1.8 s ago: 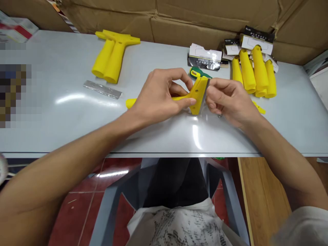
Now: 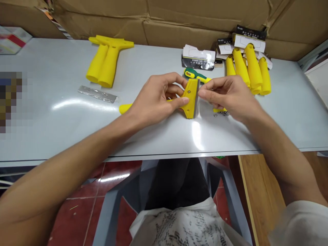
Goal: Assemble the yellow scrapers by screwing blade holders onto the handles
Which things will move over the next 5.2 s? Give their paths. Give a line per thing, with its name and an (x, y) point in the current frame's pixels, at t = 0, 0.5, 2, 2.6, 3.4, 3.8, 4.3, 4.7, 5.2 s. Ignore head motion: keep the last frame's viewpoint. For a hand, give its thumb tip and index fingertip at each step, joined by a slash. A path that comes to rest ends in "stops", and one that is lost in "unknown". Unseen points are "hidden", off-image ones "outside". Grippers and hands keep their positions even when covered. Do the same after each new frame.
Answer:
yellow scraper with blade and holder plate: (169, 103) (167, 100) (174, 109) (173, 109) (177, 106) (177, 104) (176, 105) (177, 105) (181, 102)
small metal screw: hidden hidden (199, 104) (193, 98) (197, 98) (197, 98) (196, 98) hidden hidden
left hand: (204, 105)/(191, 91) (196, 102)/(188, 92) (196, 108)/(196, 101) (195, 106)/(195, 100) (203, 105)/(198, 97) (205, 103)/(198, 96) (204, 104)/(198, 98) (197, 104)/(195, 98) (199, 103)/(191, 100)
right hand: (196, 97)/(202, 99) (228, 111)/(225, 107) (200, 105)/(199, 105) (195, 100)/(192, 99) (191, 101)/(202, 96) (194, 99)/(203, 84) (194, 99)/(204, 85) (195, 101)/(200, 94) (200, 100)/(194, 97)

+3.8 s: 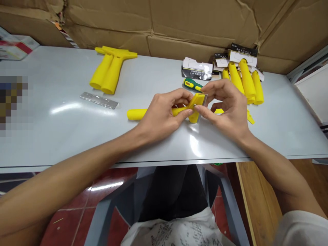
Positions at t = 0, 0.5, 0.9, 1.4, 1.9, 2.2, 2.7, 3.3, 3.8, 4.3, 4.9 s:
yellow scraper with blade and holder plate: (176, 111) (175, 112) (176, 112) (180, 109) (178, 109) (176, 110) (176, 110) (160, 95) (161, 97) (163, 98) (164, 99)
green and yellow screwdriver: (197, 87) (197, 87) (197, 87) (197, 87) (197, 87) (197, 87) (197, 87) (198, 86) (233, 46) (218, 69) (218, 68)
left hand: (202, 111)/(196, 104) (202, 111)/(196, 105) (195, 112)/(193, 106) (197, 111)/(190, 107) (195, 108)/(188, 111) (196, 108)/(184, 117) (196, 105)/(184, 118) (192, 113)/(190, 108) (190, 116)/(191, 105) (190, 115)/(192, 107) (189, 114)/(191, 107)
right hand: (192, 107)/(201, 93) (192, 107)/(202, 94) (193, 109)/(198, 102) (198, 107)/(193, 105) (197, 109)/(191, 105) (195, 114)/(192, 104) (194, 112)/(193, 105) (202, 87)/(195, 78) (223, 66)/(238, 2) (210, 73)/(230, 37) (210, 78)/(229, 36)

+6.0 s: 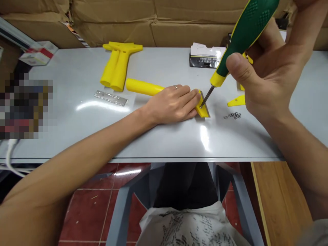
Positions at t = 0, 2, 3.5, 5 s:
green and yellow screwdriver: (236, 46) (232, 57) (239, 46) (227, 51)
right hand: (228, 73)/outside (240, 47)/(271, 28) (229, 76)/outside (226, 73)/(260, 1)

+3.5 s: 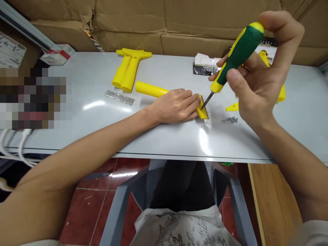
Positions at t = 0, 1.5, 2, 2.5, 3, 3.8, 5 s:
green and yellow screwdriver: (233, 61) (226, 64) (231, 64) (228, 62) (277, 32) (231, 61) (227, 64)
right hand: (226, 84)/(260, 21) (224, 81)/(252, 27) (215, 88)/(254, 31) (214, 85)/(258, 17) (254, 51)/outside (228, 75)/(256, 23) (222, 81)/(245, 36)

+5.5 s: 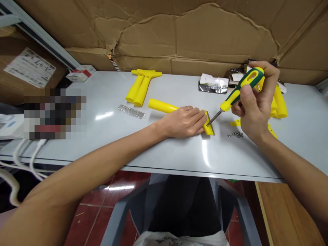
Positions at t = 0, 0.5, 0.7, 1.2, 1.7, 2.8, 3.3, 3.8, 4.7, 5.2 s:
green and yellow screwdriver: (238, 92) (238, 88) (239, 88) (243, 85) (241, 86) (239, 85) (239, 88) (240, 91) (232, 97) (240, 87)
left hand: (206, 127)/(205, 118) (204, 124)/(207, 117) (202, 123)/(206, 117) (200, 122)/(204, 118) (200, 121)/(205, 117) (199, 120)/(207, 117) (200, 120)/(206, 117) (200, 120)/(205, 117) (207, 120)/(205, 119) (200, 119)/(204, 122)
right hand: (212, 111)/(223, 61) (228, 93)/(253, 61) (232, 92)/(256, 61) (238, 89)/(261, 58) (234, 90)/(263, 59) (233, 96)/(254, 55) unknown

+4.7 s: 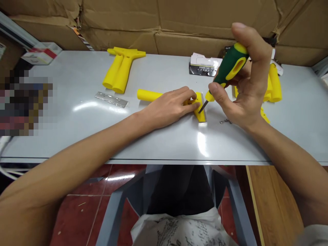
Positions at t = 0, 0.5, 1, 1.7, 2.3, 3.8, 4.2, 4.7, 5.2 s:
yellow scraper with blade and holder plate: (173, 100) (173, 99) (172, 95) (172, 95) (173, 96) (172, 97) (174, 93) (177, 91) (177, 90)
green and yellow screwdriver: (223, 75) (233, 62) (221, 72) (220, 70) (217, 73) (224, 69) (224, 65) (219, 69) (215, 74)
left hand: (198, 107)/(196, 106) (191, 105)/(196, 110) (189, 103)/(196, 108) (189, 104)/(196, 109) (189, 104)/(195, 108) (189, 103)/(193, 108) (186, 101)/(196, 107) stops
right hand: (207, 96)/(232, 33) (232, 71)/(264, 10) (226, 85)/(230, 28) (223, 88)/(233, 26) (216, 92)/(233, 26) (217, 82)/(249, 4) (221, 76)/(248, 10) (218, 83)/(236, 21) (215, 89)/(223, 41)

